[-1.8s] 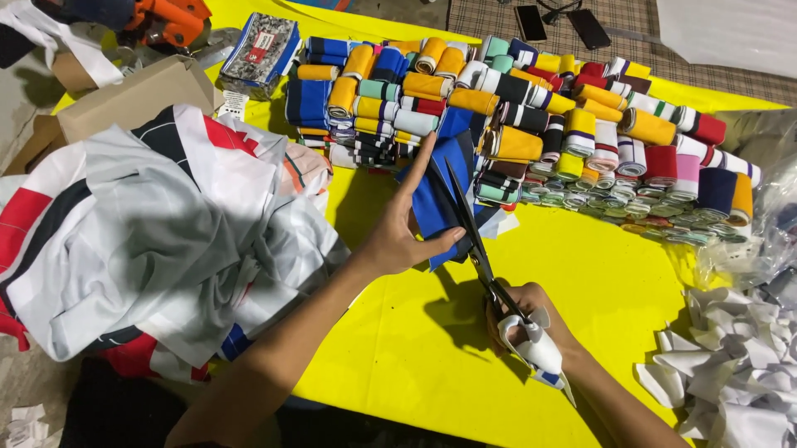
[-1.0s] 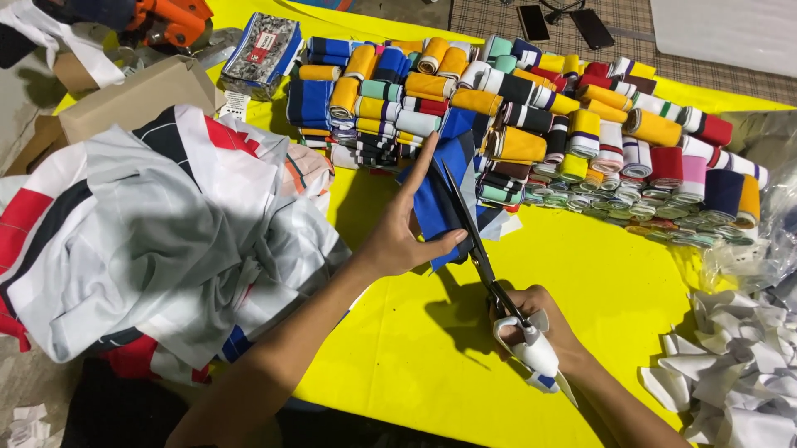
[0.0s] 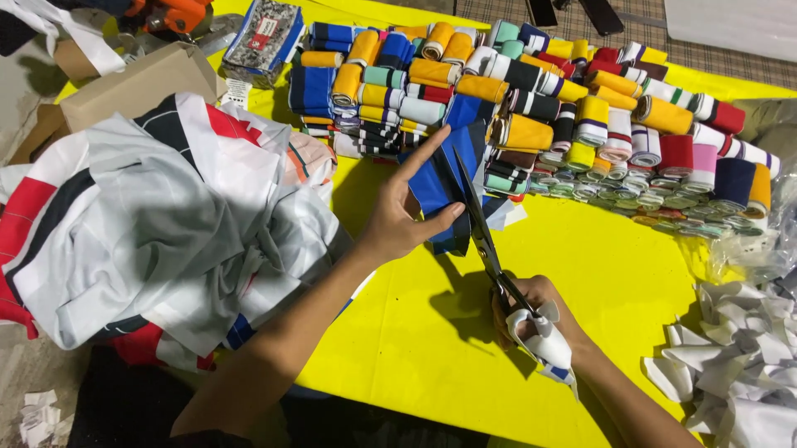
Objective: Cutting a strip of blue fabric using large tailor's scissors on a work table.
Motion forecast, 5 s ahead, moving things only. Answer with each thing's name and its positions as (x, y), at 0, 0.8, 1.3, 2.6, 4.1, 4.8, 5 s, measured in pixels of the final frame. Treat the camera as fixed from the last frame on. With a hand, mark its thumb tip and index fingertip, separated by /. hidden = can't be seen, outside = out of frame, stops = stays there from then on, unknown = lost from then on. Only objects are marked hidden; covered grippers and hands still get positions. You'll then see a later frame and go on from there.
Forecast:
right hand: (508, 312)/(493, 326) (503, 326)/(494, 323) (495, 330)/(499, 326) (501, 328)/(507, 331) (496, 318)/(506, 337) (491, 335)/(497, 333) (495, 328)/(500, 328)

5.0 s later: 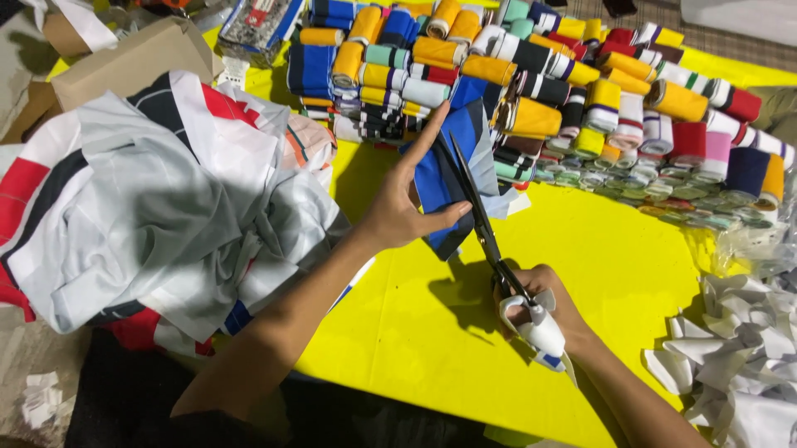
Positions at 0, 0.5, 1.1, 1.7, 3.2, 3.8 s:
left hand: (465, 202)/(439, 98) (464, 206)/(439, 102) (465, 206)/(438, 100) (453, 174)/(445, 106) (457, 195)/(431, 98) (460, 203)/(436, 99)
right hand: (499, 315)/(503, 315) (506, 301)/(494, 297) (498, 313)/(506, 319) stops

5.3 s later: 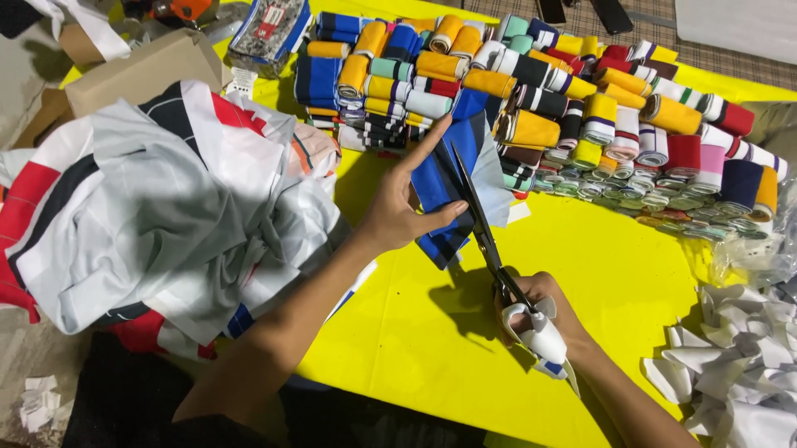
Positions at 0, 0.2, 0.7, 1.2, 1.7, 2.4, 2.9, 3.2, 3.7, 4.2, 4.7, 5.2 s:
left hand: (457, 204)/(441, 112) (461, 205)/(442, 108) (465, 207)/(447, 111) (461, 214)/(437, 107) (463, 208)/(439, 106) (457, 188)/(426, 94) (458, 200)/(436, 109) (463, 196)/(442, 111) (465, 199)/(445, 113) stops
right hand: (515, 338)/(501, 321) (500, 320)/(505, 321) (500, 327)/(502, 323) (499, 322)/(502, 319) (490, 307)/(502, 323) (501, 321)/(506, 327) (505, 325)/(504, 327) (509, 315)/(508, 332) (508, 312)/(505, 331) (503, 304)/(509, 327) (507, 312)/(509, 332) (492, 309)/(499, 332)

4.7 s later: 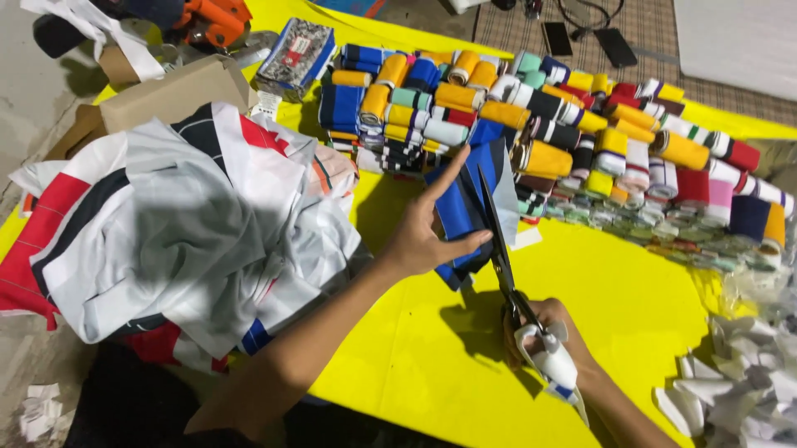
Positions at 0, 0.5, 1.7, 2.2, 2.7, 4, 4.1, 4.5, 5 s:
right hand: (520, 338)/(520, 359) (505, 335)/(511, 359) (513, 356)/(511, 361) (509, 357)/(509, 360) (505, 340)/(514, 356) (514, 347)/(511, 362) (511, 346)/(513, 363) (500, 340)/(510, 359) (516, 345)/(514, 363)

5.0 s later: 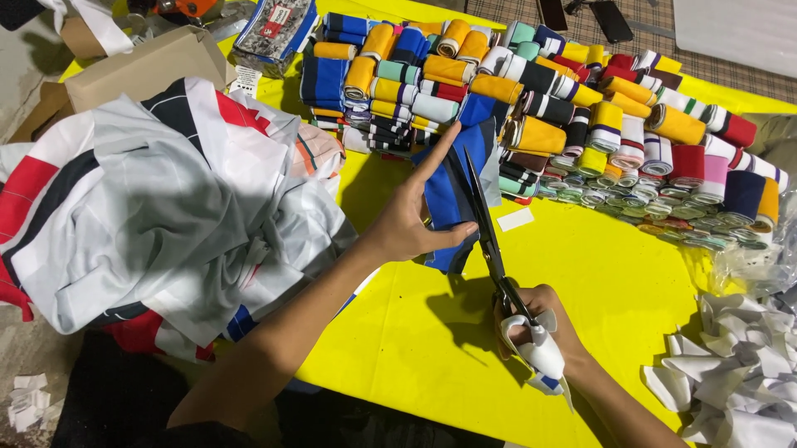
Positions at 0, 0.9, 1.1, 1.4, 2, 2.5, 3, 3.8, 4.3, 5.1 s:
blue and black fabric strip: (451, 195) (446, 192) (442, 176) (445, 186) (447, 192) (446, 191) (449, 195) (445, 184) (443, 185) (440, 178)
left hand: (475, 226)/(458, 124) (448, 171)/(441, 120) (456, 185)/(433, 116) (469, 208)/(453, 123) (469, 214)/(457, 125) (469, 215)/(458, 125) (471, 220)/(458, 125) (460, 196)/(449, 122) (464, 193)/(449, 118) (451, 185)/(444, 129)

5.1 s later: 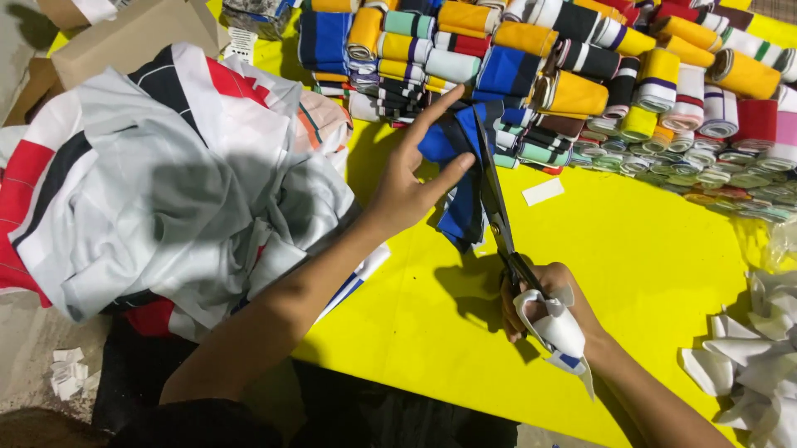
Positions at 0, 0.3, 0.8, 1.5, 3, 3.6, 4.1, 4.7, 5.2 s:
blue and black fabric strip: (457, 149) (451, 157) (456, 161) (454, 167) (452, 166) (446, 149) (450, 160) stops
left hand: (469, 157)/(461, 92) (473, 172)/(460, 95) (471, 184)/(458, 84) (469, 188)/(453, 80) (477, 192)/(453, 84) (461, 156)/(447, 89) (473, 176)/(466, 93) (470, 181)/(463, 89) (473, 187)/(461, 85)
right hand: (520, 307)/(521, 319) (516, 310)/(508, 321) (527, 317)/(518, 317) (533, 329)/(517, 324) (499, 303)/(519, 320) (513, 308)/(524, 334) (530, 316)/(527, 321) (521, 311)/(520, 323) (528, 319)/(525, 323)

